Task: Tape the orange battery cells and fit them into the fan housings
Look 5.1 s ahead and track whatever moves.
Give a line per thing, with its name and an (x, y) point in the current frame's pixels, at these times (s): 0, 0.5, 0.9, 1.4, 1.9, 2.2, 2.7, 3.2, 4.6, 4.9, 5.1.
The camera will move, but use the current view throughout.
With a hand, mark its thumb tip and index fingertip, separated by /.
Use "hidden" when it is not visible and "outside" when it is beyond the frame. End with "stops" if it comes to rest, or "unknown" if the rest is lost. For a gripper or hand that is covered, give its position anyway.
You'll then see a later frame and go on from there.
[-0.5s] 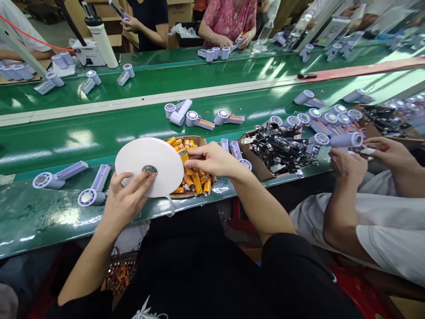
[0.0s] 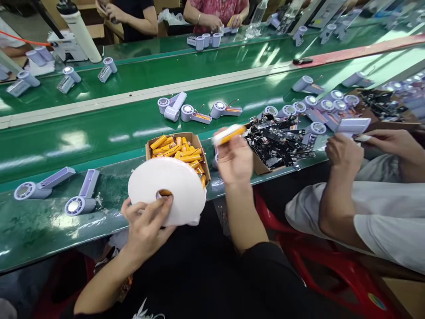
white foam tape roll: (166, 191) (162, 179) (162, 179) (162, 179) (162, 179) (162, 179) (162, 179) (162, 179) (164, 180) (163, 177) (156, 179)
orange battery cell: (230, 135) (267, 168) (239, 161) (171, 116) (140, 111) (149, 111) (157, 109) (164, 120) (176, 116) (182, 124) (182, 124)
orange battery cell: hidden hidden hidden hidden hidden hidden hidden hidden hidden (154, 148) (160, 129)
lavender fan housing: (175, 106) (175, 106) (187, 108) (154, 127) (161, 128) (162, 127) (164, 123) (167, 125) (169, 116) (189, 121) (189, 121)
left hand: (167, 210)/(167, 191) (175, 109)/(169, 106) (185, 126)/(182, 112) (149, 136)/(155, 132) (161, 133)/(163, 132) (161, 133)/(164, 132) (165, 131)/(168, 129) (171, 120)/(173, 120) (162, 183)/(172, 159) (159, 205)/(170, 177) (155, 207)/(159, 180)
right hand: (230, 138)/(224, 133) (267, 171)/(270, 161) (241, 164)/(240, 154) (187, 124)/(189, 112) (163, 121)/(165, 113) (168, 121)/(168, 113) (173, 120)/(172, 113) (176, 128)/(174, 124) (175, 125)/(173, 120) (157, 145)/(154, 145) (162, 135)/(159, 128)

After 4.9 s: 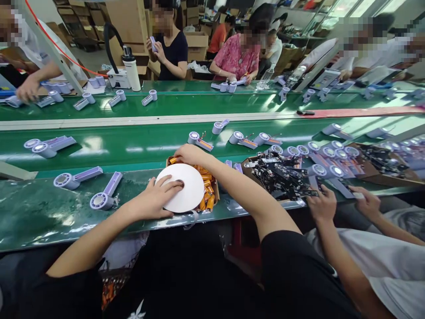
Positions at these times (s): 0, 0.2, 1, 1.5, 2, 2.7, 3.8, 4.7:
white foam tape roll: (180, 187) (174, 187) (160, 180) (153, 175) (146, 180) (140, 186) (146, 192) (146, 192)
orange battery cell: (173, 160) (184, 147) (198, 185) (197, 175) (214, 189) (251, 177) (238, 198) (225, 194)
lavender fan housing: (220, 127) (220, 127) (220, 127) (220, 127) (220, 127) (220, 127) (219, 107) (172, 143)
left hand: (171, 212)/(185, 188) (168, 213)/(177, 189) (159, 203)/(166, 185) (161, 200)/(164, 183) unknown
right hand: (177, 159)/(174, 158) (185, 151)/(183, 146) (189, 194)/(189, 178) (181, 218)/(177, 218) (203, 198)/(202, 181) (246, 184)/(253, 171) (229, 210)/(224, 193) (231, 204)/(233, 191)

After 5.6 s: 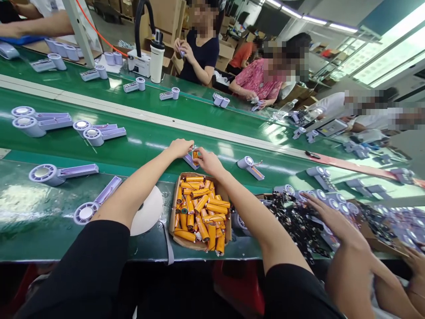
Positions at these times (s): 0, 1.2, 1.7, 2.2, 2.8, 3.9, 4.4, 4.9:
white foam tape roll: (146, 211) (138, 206) (141, 202) (132, 196) (150, 208) (136, 228) (134, 232) (134, 232)
orange battery cell: (196, 156) (230, 170) stops
orange battery cell: hidden hidden hidden hidden (220, 218) (274, 217) (243, 257) (213, 181)
lavender fan housing: (190, 159) (224, 165) stops
lavender fan housing: (103, 135) (103, 135) (103, 135) (103, 135) (103, 135) (103, 135) (149, 143) (167, 153)
left hand: (190, 150)/(190, 150) (146, 222)/(146, 205) (135, 237)/(140, 217) (135, 231)/(134, 208) (139, 234)/(151, 218) (136, 257)/(141, 227) (149, 149)/(150, 143) (163, 156)/(164, 157)
right hand: (194, 160)/(192, 153) (224, 272)/(217, 276) (157, 289)/(164, 300) (184, 212)/(186, 206) (209, 228)/(210, 196) (256, 218)/(271, 202) (239, 258)/(244, 243) (207, 187)/(211, 171)

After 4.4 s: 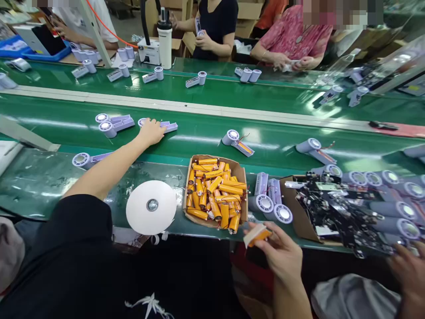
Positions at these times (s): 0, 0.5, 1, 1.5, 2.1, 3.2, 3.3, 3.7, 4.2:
white foam tape roll: (151, 206) (151, 206) (151, 206) (151, 206) (151, 206) (151, 206) (151, 206) (145, 204) (104, 182)
orange battery cell: (258, 235) (223, 158) (196, 133) (196, 142) (200, 143) hidden hidden hidden hidden
lavender fan housing: (162, 129) (179, 135) (178, 137) (180, 141) (189, 144) hidden hidden hidden hidden
left hand: (163, 136)/(164, 130) (177, 141)/(179, 143) (182, 145)/(182, 145) (187, 147)/(190, 146) (198, 137)/(195, 136) (140, 180)/(144, 171) (142, 194)/(148, 179) (146, 233)/(147, 213) (139, 212)/(126, 191)
right hand: (253, 236)/(261, 222) (216, 165)/(220, 147) (191, 138)/(191, 129) (195, 146)/(192, 139) (197, 145)/(196, 140) (201, 230)/(191, 221) (205, 236)/(196, 225) (170, 265)/(171, 239) (180, 215)/(178, 204)

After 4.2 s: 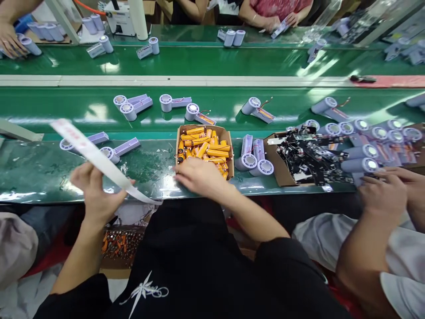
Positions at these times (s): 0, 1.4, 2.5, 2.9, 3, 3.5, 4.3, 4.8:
white foam tape roll: (93, 155) (154, 169) (136, 177) stops
orange battery cell: hidden (204, 156) (236, 159) (233, 164) (231, 163) (234, 164) (237, 164) (233, 168)
left hand: (134, 184)/(117, 165) (171, 196)/(160, 175) (233, 155)/(229, 149) (224, 179)/(226, 173) (222, 176)/(226, 171) (224, 172)/(227, 168) (229, 183)/(231, 183) (225, 196)/(230, 211)
right hand: (172, 181)/(171, 173) (210, 150)/(208, 138) (238, 161)/(238, 150) (227, 171)/(236, 159) (225, 172)/(234, 158) (228, 170)/(243, 160) (228, 172)/(236, 155) (233, 171)/(238, 158)

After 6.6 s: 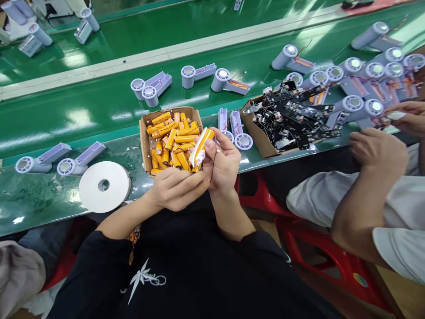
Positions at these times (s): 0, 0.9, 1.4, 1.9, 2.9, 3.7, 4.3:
orange battery cell: (202, 148) (256, 135) (251, 146) (232, 160) (193, 102) (158, 100) (163, 104)
lavender fan housing: (197, 74) (197, 74) (197, 74) (197, 74) (145, 105) (151, 104) (155, 103)
pair of lavender fan housings: (151, 88) (165, 78) (93, 87) (35, 187) (30, 200) stops
left hand: (197, 184)/(209, 187) (173, 101)/(166, 77) (113, 123)/(100, 105) (70, 184)/(53, 162) (140, 114)/(144, 111) (155, 97)/(156, 102) (157, 94)/(160, 97)
right hand: (204, 139)/(202, 126) (262, 127)/(263, 120) (247, 146)/(253, 138) (230, 155)/(231, 145) (189, 108)/(193, 83) (159, 106)/(154, 99) (162, 111)/(160, 110)

